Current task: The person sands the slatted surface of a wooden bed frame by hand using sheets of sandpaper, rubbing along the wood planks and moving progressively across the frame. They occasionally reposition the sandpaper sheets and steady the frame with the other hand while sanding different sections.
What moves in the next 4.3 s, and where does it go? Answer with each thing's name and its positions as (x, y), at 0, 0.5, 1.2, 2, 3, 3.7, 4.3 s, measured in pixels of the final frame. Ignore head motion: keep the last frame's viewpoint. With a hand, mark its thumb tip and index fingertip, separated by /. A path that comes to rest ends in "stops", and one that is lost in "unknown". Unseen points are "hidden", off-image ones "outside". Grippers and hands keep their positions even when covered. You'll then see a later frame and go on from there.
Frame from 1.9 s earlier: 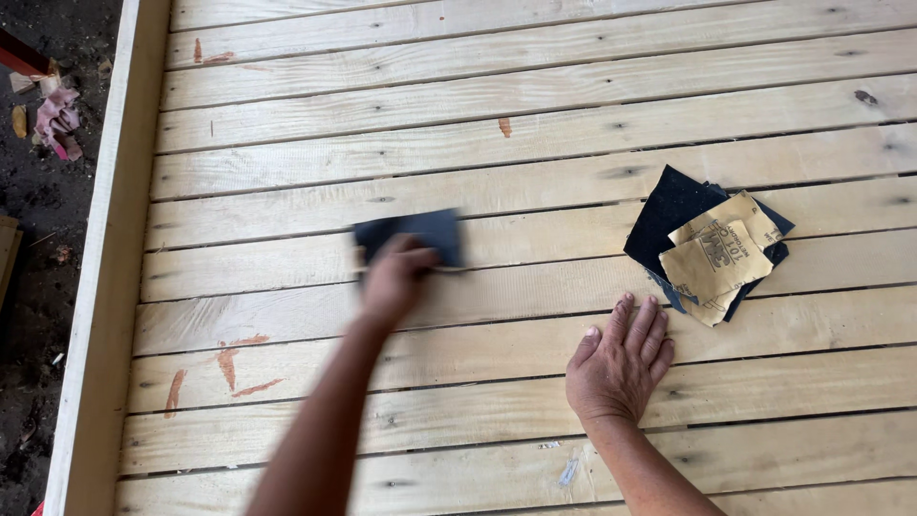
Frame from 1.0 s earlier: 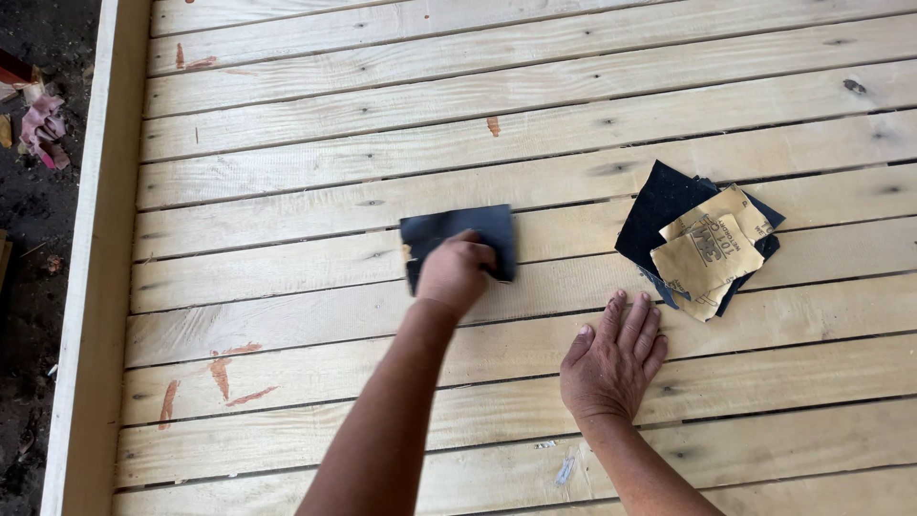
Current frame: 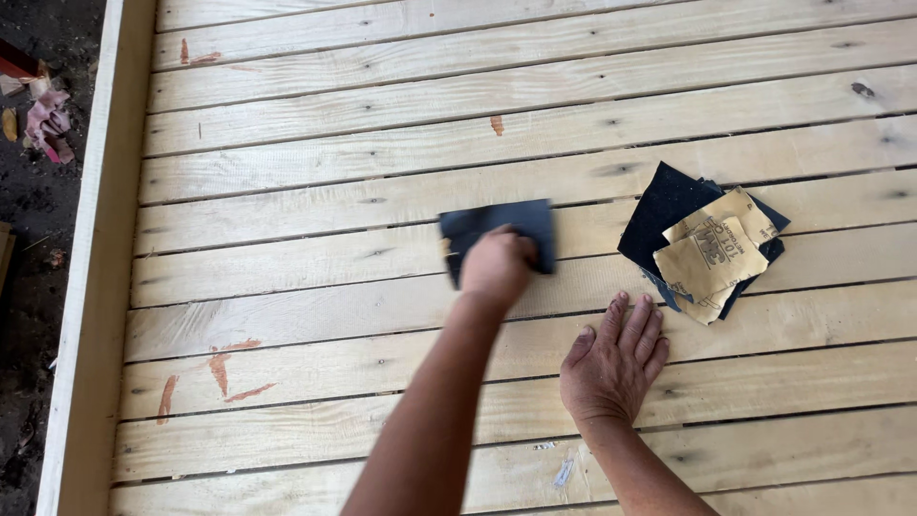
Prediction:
folded black sandpaper sheet: (497, 242) (426, 250) (454, 307) (493, 367) (384, 388) (492, 400) (427, 404)
left hand: (515, 261)/(529, 261) (447, 271)/(458, 259) (481, 313)/(480, 297) (513, 394)/(520, 333) (421, 387)/(397, 339) (504, 423)/(505, 365) (448, 421)/(440, 361)
right hand: (587, 330)/(626, 293) (585, 329)/(624, 292) (585, 327)/(626, 290) (591, 325)/(630, 287) (601, 309)/(641, 272) (612, 303)/(650, 266) (615, 294)/(650, 257)

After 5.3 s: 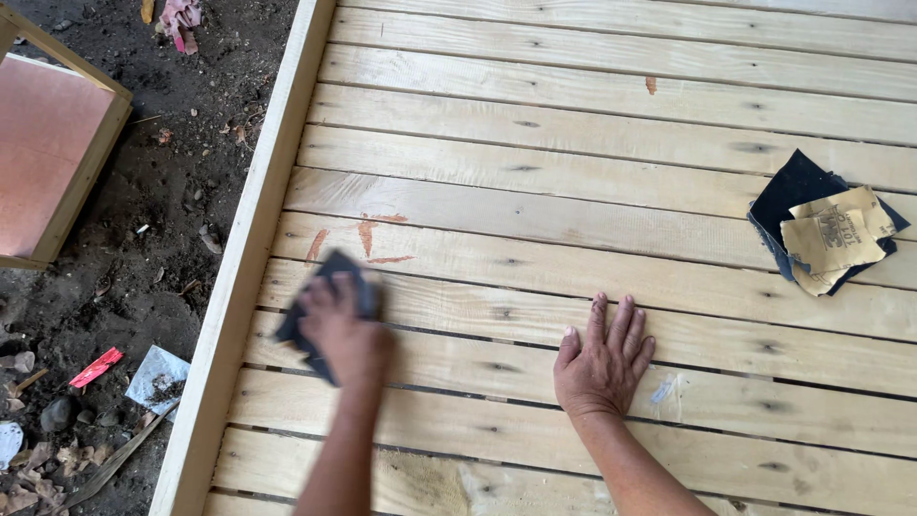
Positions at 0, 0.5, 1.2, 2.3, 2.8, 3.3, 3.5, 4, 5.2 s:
folded black sandpaper sheet: (330, 314) (295, 321) (424, 367) (393, 392) (413, 407) (358, 368) (529, 348) (506, 349) (527, 362)
left hand: (369, 319)/(342, 272) (349, 315)/(327, 280) (457, 376)/(445, 328) (422, 406)/(422, 353) (438, 420)/(440, 368) (411, 357)/(385, 324) (541, 375)/(552, 318) (519, 364)/(524, 311) (538, 391)/(553, 334)
right hand: (569, 331)/(604, 293) (577, 332)/(606, 294) (584, 332)/(610, 295) (591, 331)/(617, 294) (592, 328)/(619, 290) (595, 325)/(621, 288) (589, 340)/(619, 290) stops

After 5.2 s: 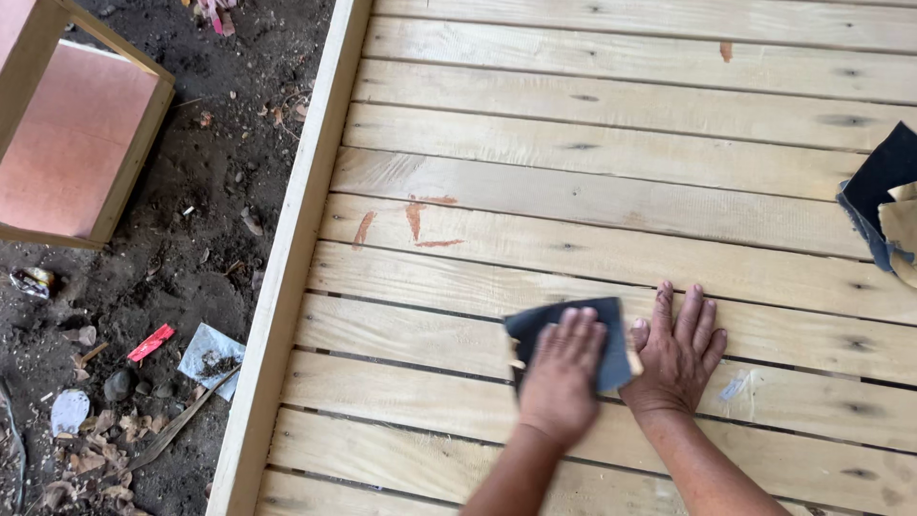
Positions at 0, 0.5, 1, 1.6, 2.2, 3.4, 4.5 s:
folded black sandpaper sheet: (569, 348) (537, 379) (523, 378) (415, 350) (447, 313) (433, 364) (361, 300)
left hand: (580, 379)/(597, 321) (542, 403)/(558, 343) (529, 412)/(540, 345) (448, 358)/(438, 307) (471, 332)/(467, 278) (459, 384)/(459, 331) (393, 317)/(387, 271)

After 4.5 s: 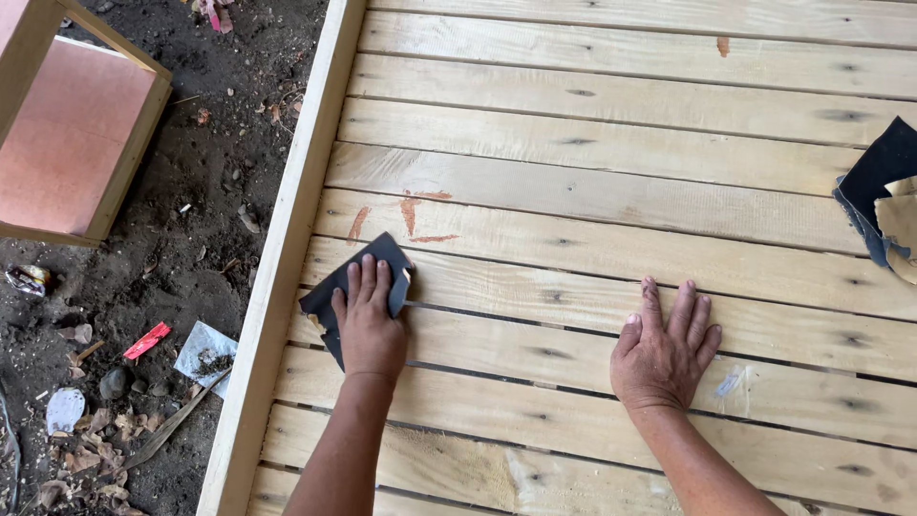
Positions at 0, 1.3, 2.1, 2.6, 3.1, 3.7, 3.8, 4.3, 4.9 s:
folded black sandpaper sheet: (357, 297) (546, 330) (402, 239) (540, 247) (581, 282) (583, 258) (495, 242) (702, 233) (642, 199)
stack of black and tan sandpaper sheets: (891, 201) (891, 201) (891, 201) (891, 201) (891, 201) outside outside outside outside
left hand: (389, 314)/(383, 267) (565, 358)/(577, 300) (436, 251)/(439, 202) (550, 284)/(585, 237) (590, 317)/(613, 261) (600, 296)/(613, 245) (527, 254)/(522, 201) (714, 268)/(748, 221) (663, 222)/(681, 179)
right hand: (633, 320)/(649, 279) (618, 322)/(636, 280) (616, 333)/(636, 292) (605, 334)/(639, 297) (668, 326)/(684, 286) (826, 255)/(856, 230) (892, 272)/outside (871, 296)/outside (848, 308)/outside

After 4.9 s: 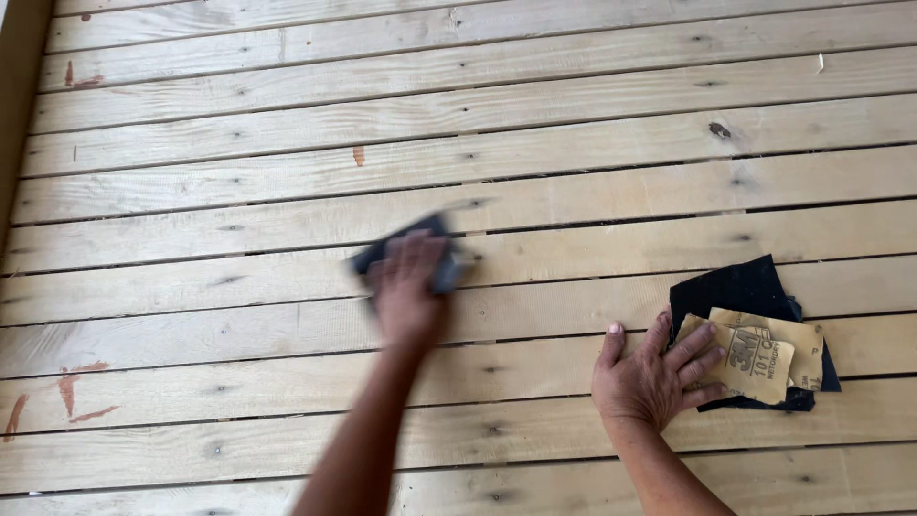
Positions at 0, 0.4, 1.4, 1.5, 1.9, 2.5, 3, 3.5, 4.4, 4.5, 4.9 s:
folded black sandpaper sheet: (408, 265) (529, 281) (350, 278) (483, 264) (358, 290) (366, 277) (509, 367) (537, 341) (311, 362) (344, 358) (293, 334)
left hand: (436, 282)/(441, 238) (549, 301)/(554, 251) (387, 279)/(357, 232) (510, 282)/(501, 231) (409, 292)/(395, 246) (409, 287)/(398, 238) (526, 396)/(542, 330) (559, 371)/(563, 310) (377, 350)/(347, 312) (390, 347)/(355, 309) (328, 340)/(299, 292)
right hand: (614, 329)/(672, 310) (614, 336)/(672, 317) (614, 343)/(674, 323) (614, 343)/(673, 323) (611, 346)/(670, 325) (615, 345)/(668, 325) (626, 338)/(675, 317) (632, 330)/(684, 307) (638, 328)/(689, 302) stops

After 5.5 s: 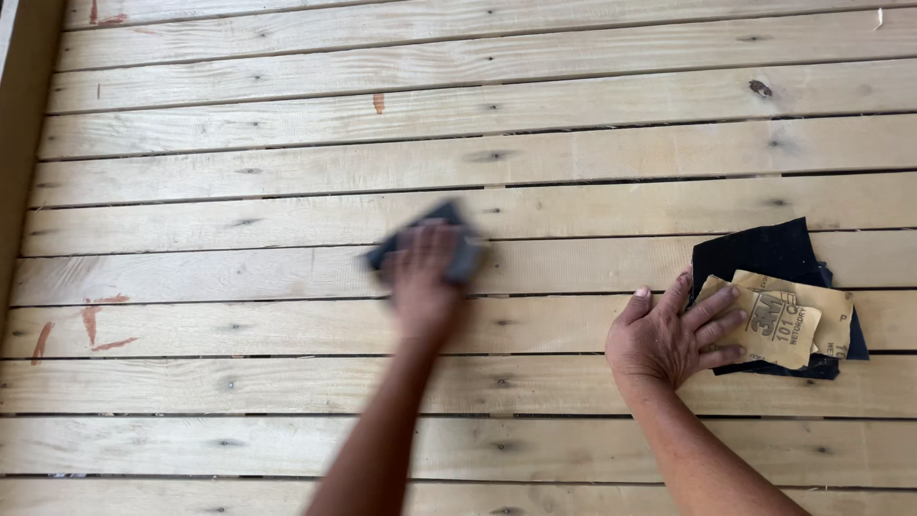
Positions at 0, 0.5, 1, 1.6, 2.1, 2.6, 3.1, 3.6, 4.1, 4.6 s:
folded black sandpaper sheet: (424, 254) (521, 287) (588, 312) (565, 338) (546, 364) (495, 360) (400, 367) (327, 380) (328, 362) (301, 378)
left hand: (455, 274)/(449, 218) (532, 321)/(547, 268) (605, 339)/(612, 285) (585, 368)/(595, 314) (562, 387)/(567, 329) (521, 381)/(516, 320) (436, 379)/(409, 325) (385, 371)/(353, 331) (393, 365)/(354, 318) (351, 372)/(327, 330)
right hand: (642, 292)/(693, 269) (638, 286)/(680, 258) (659, 317)/(699, 291) (647, 313)/(684, 284) (653, 306)/(690, 276) (662, 301)/(702, 267) (669, 300)/(709, 266) (677, 295)/(717, 261) (670, 285)/(727, 259) (675, 280)/(734, 252)

